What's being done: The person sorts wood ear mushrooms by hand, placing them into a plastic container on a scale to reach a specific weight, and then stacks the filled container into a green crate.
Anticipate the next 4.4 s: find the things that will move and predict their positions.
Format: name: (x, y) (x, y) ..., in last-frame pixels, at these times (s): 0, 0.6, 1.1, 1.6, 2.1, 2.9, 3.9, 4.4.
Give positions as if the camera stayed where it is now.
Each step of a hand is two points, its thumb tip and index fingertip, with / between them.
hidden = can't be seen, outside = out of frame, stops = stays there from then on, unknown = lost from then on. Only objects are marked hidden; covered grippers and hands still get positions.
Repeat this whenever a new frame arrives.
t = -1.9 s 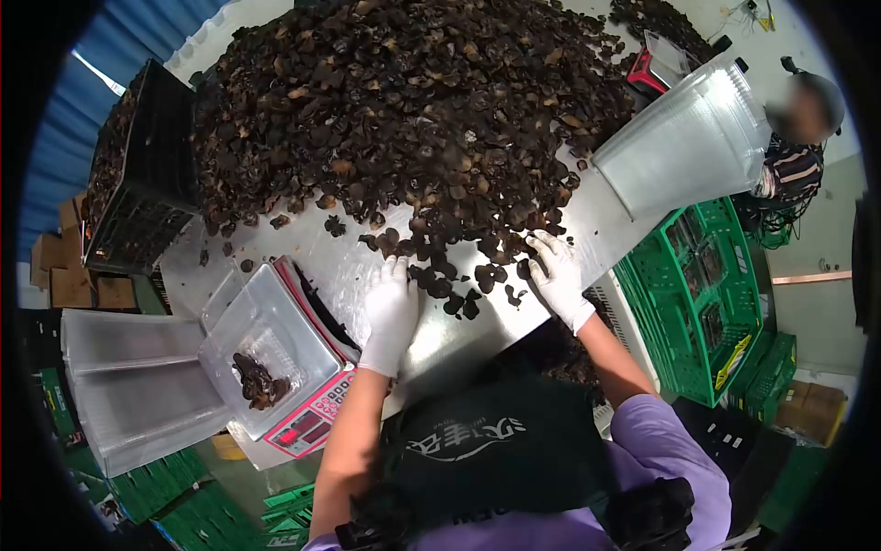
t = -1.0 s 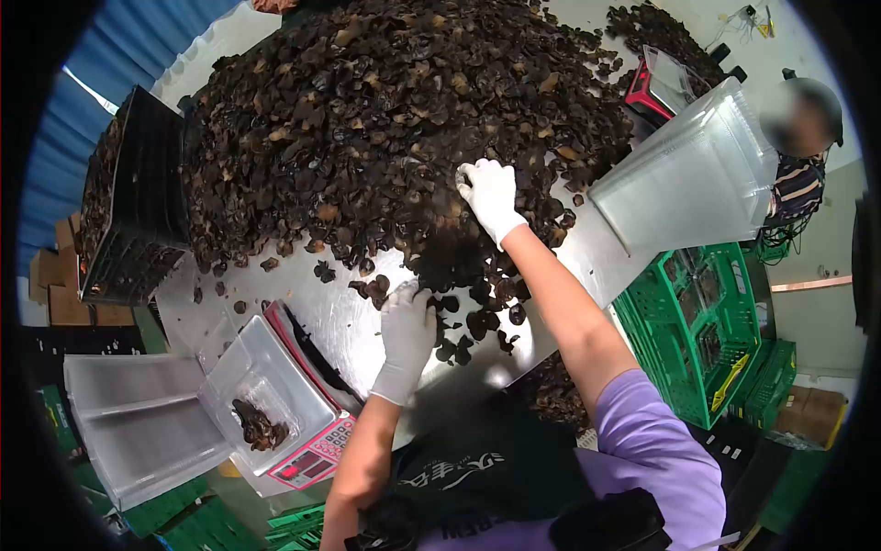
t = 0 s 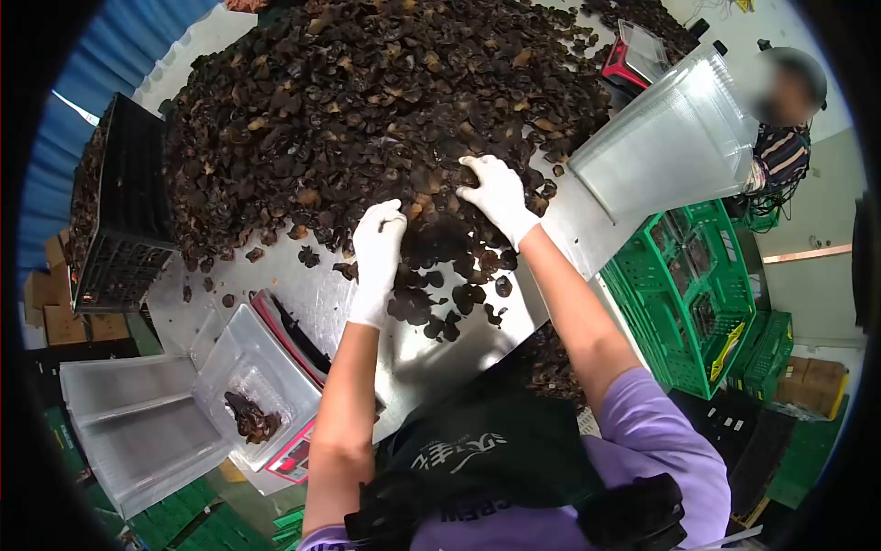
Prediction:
handful of wood ear mushrooms: hidden (436, 180) (435, 190) (384, 227) (404, 201) (432, 165) (222, 442) hidden
handful of wood ear mushrooms: hidden hidden (523, 228) (486, 198) (490, 245) (514, 184) (316, 363) (246, 414)
left hand: (398, 218)/(399, 215) (438, 185)/(428, 171) (431, 200)/(429, 178) (375, 214)/(384, 210) (434, 180)/(423, 182) (436, 170)/(430, 155) (218, 438)/(216, 431) (242, 433)/(211, 418)
right hand: (463, 188)/(466, 168) (514, 221)/(510, 214) (525, 228)/(516, 210) (469, 200)/(466, 191) (486, 240)/(483, 237) (507, 186)/(512, 176) (314, 366)/(306, 357) (271, 425)/(245, 399)

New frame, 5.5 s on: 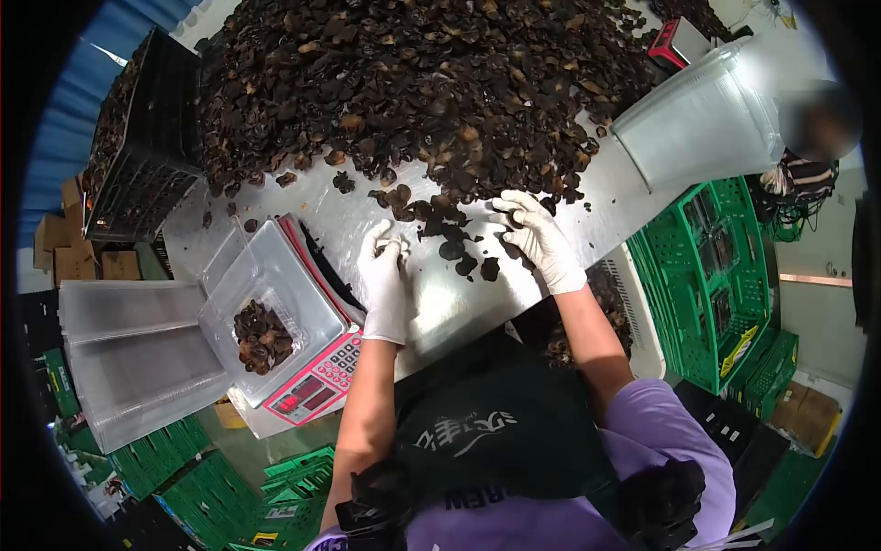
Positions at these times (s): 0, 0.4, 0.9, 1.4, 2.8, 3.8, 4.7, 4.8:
handful of wood ear mushrooms: (387, 251) (405, 194) (397, 194) (417, 201) (436, 159) (206, 378) hidden hidden
handful of wood ear mushrooms: (512, 220) (470, 183) (515, 198) (497, 173) (518, 161) (241, 321) hidden hidden
left hand: (396, 242)/(389, 227) (405, 190)/(395, 188) (406, 190)/(405, 185) (437, 201)/(438, 191) (448, 157)/(438, 155) (204, 365)/(207, 356) (246, 343)/(217, 323) (238, 348)/(210, 329)
right hand: (517, 212)/(505, 200) (461, 188)/(468, 173) (514, 180)/(509, 176) (486, 169)/(486, 161) (509, 140)/(502, 150) (246, 327)/(235, 313) (459, 347)/(449, 334) (519, 346)/(513, 331)

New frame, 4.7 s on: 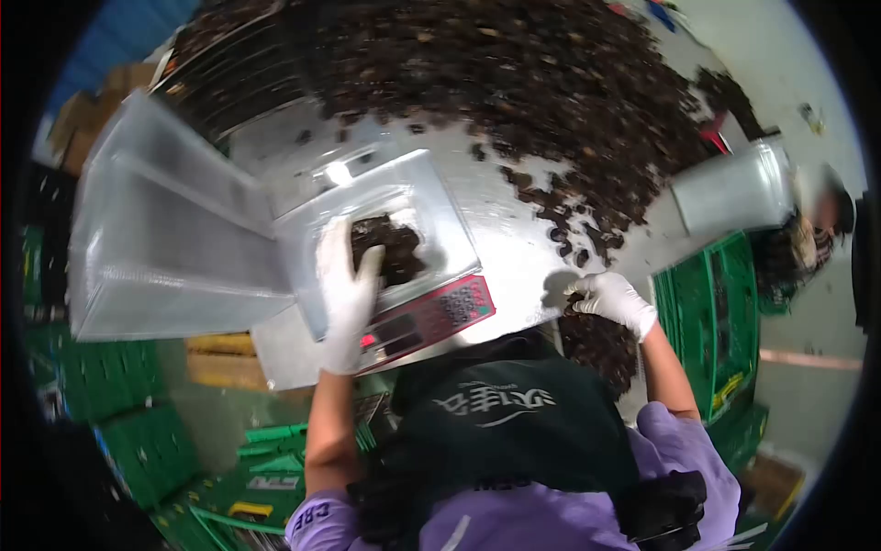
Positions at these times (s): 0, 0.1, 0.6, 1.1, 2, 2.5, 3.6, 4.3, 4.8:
handful of wood ear mushrooms: hidden hidden hidden (566, 253) (537, 199) (520, 182) hidden (513, 167) (540, 174)
handful of wood ear mushrooms: hidden hidden hidden hidden hidden (617, 184) (609, 195) (518, 109) (605, 158)
left hand: (374, 252)/(344, 220) (364, 253)/(337, 221) (545, 269)/(553, 257) (567, 254)/(565, 250) (544, 203)/(539, 200) (526, 176)/(527, 179) (542, 141)/(536, 149) (508, 146)/(512, 149) (530, 152)/(539, 159)
right hand: (575, 305)/(566, 293) (606, 319)/(601, 308) (579, 260)/(590, 255) (607, 242)/(604, 238) (576, 190)/(577, 181) (621, 174)/(613, 171) (604, 182)/(600, 184) (513, 105)/(514, 104) (593, 136)/(590, 143)

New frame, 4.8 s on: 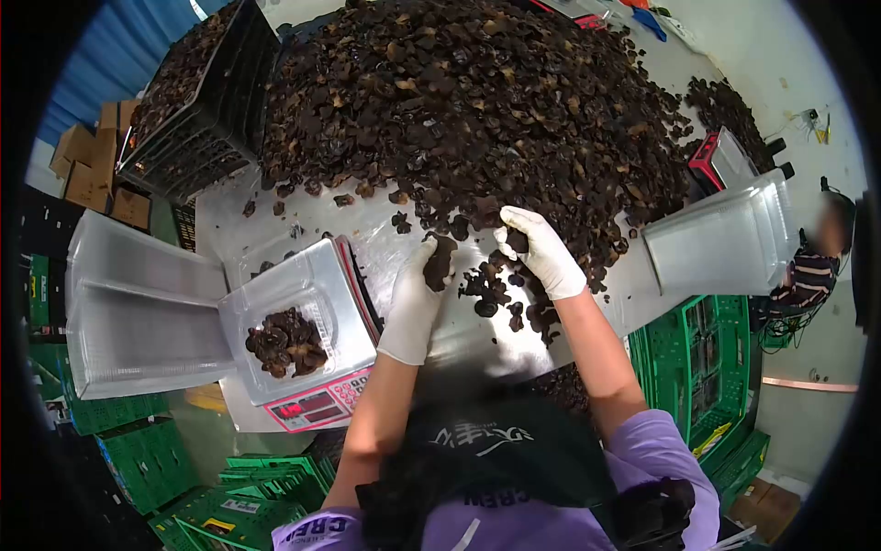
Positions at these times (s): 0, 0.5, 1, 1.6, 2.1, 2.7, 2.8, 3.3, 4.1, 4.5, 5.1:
handful of wood ear mushrooms: (439, 263) (354, 336) (262, 344) hidden hidden hidden hidden hidden hidden hidden hidden
handful of wood ear mushrooms: (516, 240) (407, 280) (294, 322) hidden hidden hidden hidden hidden hidden hidden hidden
handful of wood ear mushrooms: hidden hidden hidden hidden hidden hidden (434, 265) (451, 252) (353, 335) (277, 363) hidden
handful of wood ear mushrooms: hidden hidden hidden hidden hidden (457, 218) (481, 213) (477, 224) (534, 339) (298, 341) hidden
left hand: (426, 239)/(440, 244) (341, 316)/(353, 313) (258, 345)/(253, 329) (266, 357)/(249, 334) (236, 383)/(228, 361) (437, 314)/(435, 302) (437, 267)/(431, 262) (444, 245)/(443, 233) (361, 332)/(355, 320) (290, 361)/(260, 350) (220, 394)/(201, 381)
right hand: (502, 213)/(498, 222) (574, 383)/(575, 370) (285, 314)/(280, 311) (283, 341)/(276, 325) (451, 288)/(454, 276) (454, 222)/(461, 221) (486, 222)/(490, 223) (471, 231)/(474, 217) (534, 305)/(518, 305) (290, 316)/(281, 311) (403, 333)/(393, 331)

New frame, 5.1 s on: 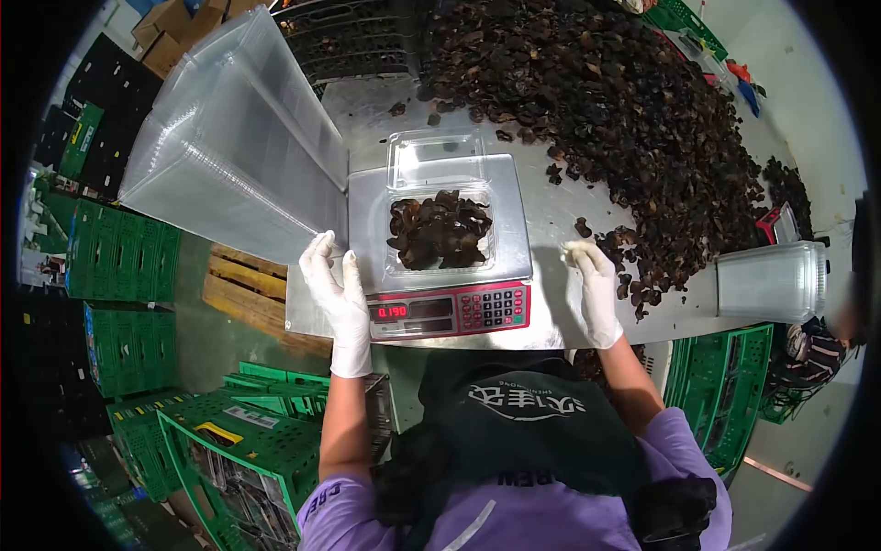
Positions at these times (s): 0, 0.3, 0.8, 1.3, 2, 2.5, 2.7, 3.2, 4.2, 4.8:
clear plastic clamshell container: (439, 214) (439, 214) (439, 214) (439, 214) (439, 214) (438, 215) (438, 214) (437, 231) (265, 526) hidden
left hand: (349, 257)/(332, 235) (351, 245)/(340, 226) (582, 294)/(589, 286) (607, 272)/(602, 262) (477, 237)/(472, 215) (380, 172)/(383, 169) (362, 149)/(389, 158) (395, 271)/(400, 267) (249, 503)/(245, 502) (155, 187)/(150, 174)
right hand: (574, 252)/(566, 249) (608, 290)/(601, 285) (625, 320)/(619, 315) (630, 321)/(625, 316) (585, 286)/(578, 284) (500, 273)/(492, 257) (500, 257)/(487, 251) (494, 260)/(490, 258) (399, 390)/(389, 390) (501, 339)/(495, 328)

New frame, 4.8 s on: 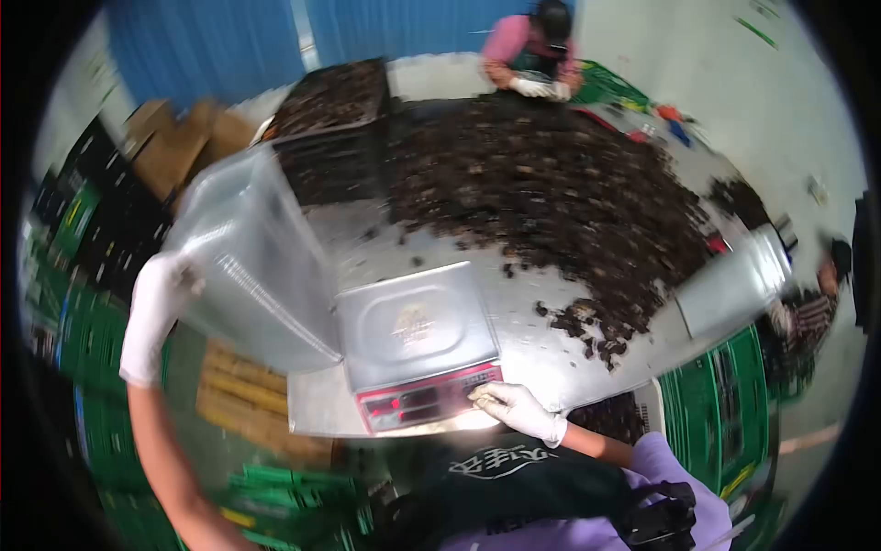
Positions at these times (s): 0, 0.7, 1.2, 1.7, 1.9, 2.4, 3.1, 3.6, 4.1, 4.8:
clear plastic clamshell container: hidden (426, 276) (426, 317) stops
handful of wood ear mushrooms: hidden hidden hidden hidden (591, 347) (597, 344) (603, 347) (601, 333) (613, 335) (601, 328)
left hand: (191, 287)/(189, 276) (433, 343)/(440, 336) (538, 372)/(545, 355) (585, 369)/(584, 356) (592, 353)/(589, 340) (596, 347)/(600, 337) (604, 353)/(602, 341) (603, 339)/(607, 333) (611, 340)/(615, 329) (599, 325)/(601, 320)
right hand: (480, 405)/(473, 398) (560, 404)/(559, 397) (631, 338)/(632, 332) (647, 383)/(651, 381) (645, 392)/(647, 387) (616, 367)/(620, 359) (629, 349)/(629, 350) (623, 337)/(627, 328) (636, 344)/(638, 342) (658, 334)/(649, 330)

